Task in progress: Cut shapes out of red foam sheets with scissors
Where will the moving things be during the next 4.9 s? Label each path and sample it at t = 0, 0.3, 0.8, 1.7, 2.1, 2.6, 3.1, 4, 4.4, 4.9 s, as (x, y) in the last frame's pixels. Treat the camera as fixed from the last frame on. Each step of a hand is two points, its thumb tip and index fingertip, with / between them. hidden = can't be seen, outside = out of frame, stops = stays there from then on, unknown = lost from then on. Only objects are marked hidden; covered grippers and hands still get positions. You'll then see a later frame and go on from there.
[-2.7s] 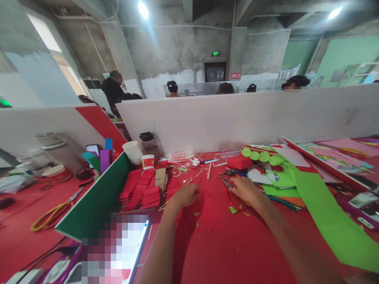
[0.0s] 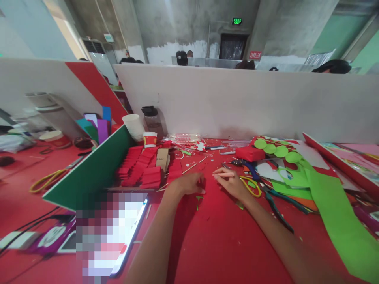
pink pen: (223, 174) (221, 182) stops
right hand: (216, 176)/(213, 180) (213, 183)/(214, 186) (212, 182)/(214, 185) (213, 182)/(214, 185) (214, 184)/(214, 187) (214, 186)/(214, 190) (214, 185)/(215, 190) (215, 183)/(216, 186) (213, 182)/(214, 186) (212, 183)/(213, 187)

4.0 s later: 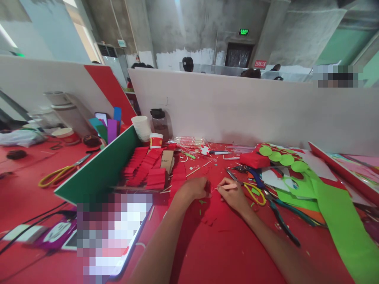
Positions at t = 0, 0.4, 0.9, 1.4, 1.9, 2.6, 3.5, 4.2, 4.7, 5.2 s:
pink pen: (227, 187) (225, 187) (224, 187) (227, 187) (225, 187) (227, 187) (227, 186) (238, 177) (235, 173) (227, 176)
left hand: (208, 198)/(207, 191) (207, 198)/(208, 191) (208, 198)/(208, 191) (208, 198)/(207, 192) (208, 198)/(207, 191) (208, 198)/(207, 192) (208, 198)/(207, 191) (205, 184)/(207, 178) unknown
right hand: (219, 188)/(220, 192) (217, 187)/(218, 192) (216, 188)/(217, 193) (220, 187)/(221, 192) (216, 188)/(216, 192) (219, 190)/(222, 194) (219, 189)/(221, 193) (229, 174)/(232, 177) (235, 171)/(237, 174) (231, 174)/(230, 176)

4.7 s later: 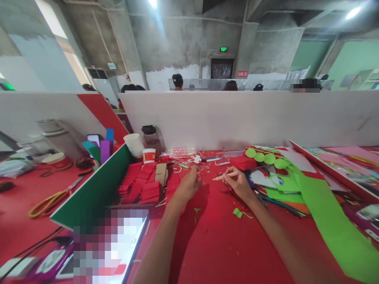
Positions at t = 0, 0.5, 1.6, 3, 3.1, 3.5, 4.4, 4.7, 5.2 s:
pink pen: (224, 177) (217, 180) (192, 165) hidden hidden hidden hidden hidden hidden
right hand: (224, 175)/(226, 177) (221, 179)/(220, 180) (219, 180)/(217, 175) (217, 192)/(211, 185) (217, 192)/(211, 186) (217, 192)/(211, 181) (217, 192)/(212, 184) stops

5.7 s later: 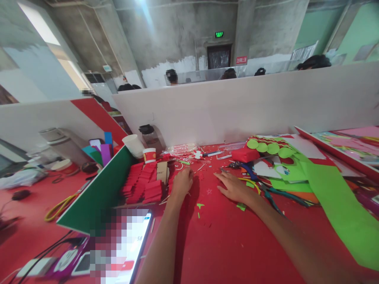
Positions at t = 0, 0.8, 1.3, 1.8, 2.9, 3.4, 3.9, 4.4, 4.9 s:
scissors with red and yellow handles: hidden hidden hidden hidden (242, 186) (239, 183) (237, 183) (236, 180) (234, 169)
red foam sheet with jagged cut edge: (213, 201) (213, 201) (213, 201) (213, 201) (215, 201) (216, 199) (216, 200) (209, 197) (218, 188)
left hand: (191, 175)/(192, 175) (191, 174)/(192, 174) (192, 174)/(193, 174) (193, 175)/(195, 174) (205, 195)/(205, 190) (204, 195)/(206, 191) (204, 195)/(207, 194) (205, 191)/(208, 187) (208, 176)/(206, 176)
right hand: (219, 186)/(213, 175) (219, 186)/(212, 179) (219, 187)/(213, 181) (219, 187)/(213, 181) (225, 179)/(220, 174) (240, 190)/(237, 181) (240, 188)/(235, 182) (238, 183)/(233, 176) (225, 169)/(225, 167)

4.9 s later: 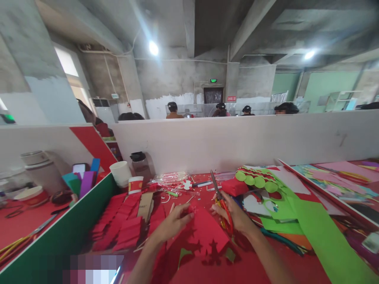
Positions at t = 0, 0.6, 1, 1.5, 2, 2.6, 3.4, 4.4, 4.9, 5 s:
scissors with red and yellow handles: (222, 206) (226, 201) (231, 198) (220, 210) (207, 226) (201, 220) (203, 220) stops
red foam sheet with jagged cut edge: (205, 230) (205, 209) (209, 210) (203, 202) (191, 185) (200, 189) (201, 191) (201, 191) (200, 197) (200, 198)
left hand: (196, 213)/(194, 213) (195, 203)/(188, 211) (196, 205)/(190, 213) (193, 201)/(190, 202) (181, 192)/(178, 196) (189, 196)/(188, 199) stops
right hand: (213, 205)/(214, 202) (215, 207)/(219, 196) (220, 203)/(223, 191) unknown

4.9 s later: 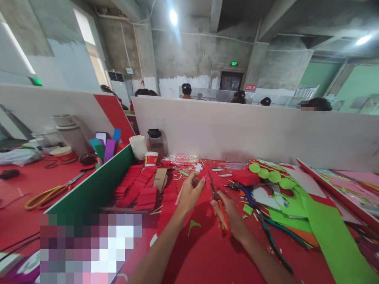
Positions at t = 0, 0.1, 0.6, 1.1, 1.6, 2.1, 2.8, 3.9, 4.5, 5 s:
left hand: (205, 178)/(203, 179) (205, 178)/(203, 180) (203, 177)/(199, 174) (203, 176)/(198, 173) (204, 177)/(199, 174) (205, 177)/(198, 175) (202, 176)/(198, 179) (202, 176)/(200, 178) (204, 180)/(204, 167) (205, 181)/(201, 173)
right hand: (210, 200)/(211, 203) (210, 201)/(210, 204) (209, 201)/(210, 204) (210, 201)/(212, 199) (211, 201)/(213, 197) (211, 201)/(213, 197) (212, 202)/(212, 191) (214, 203)/(208, 195) stops

